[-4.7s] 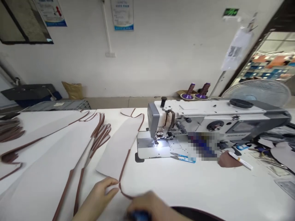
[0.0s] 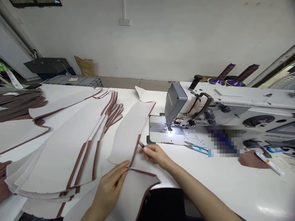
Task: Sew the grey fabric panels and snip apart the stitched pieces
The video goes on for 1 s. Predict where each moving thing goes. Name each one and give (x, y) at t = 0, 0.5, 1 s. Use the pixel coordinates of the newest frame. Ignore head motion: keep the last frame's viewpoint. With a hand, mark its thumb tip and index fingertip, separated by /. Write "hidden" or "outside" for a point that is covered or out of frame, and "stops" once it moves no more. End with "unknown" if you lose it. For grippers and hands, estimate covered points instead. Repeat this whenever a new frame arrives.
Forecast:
blue-handled thread snips: (143, 146) (135, 147) (129, 162)
grey fabric panel with brown trim: (128, 196) (92, 158) (65, 129)
grey fabric panel with brown trim: (130, 131) (127, 146) (124, 139)
right hand: (141, 147)/(141, 155) (137, 149)/(137, 151) (131, 167)/(133, 165)

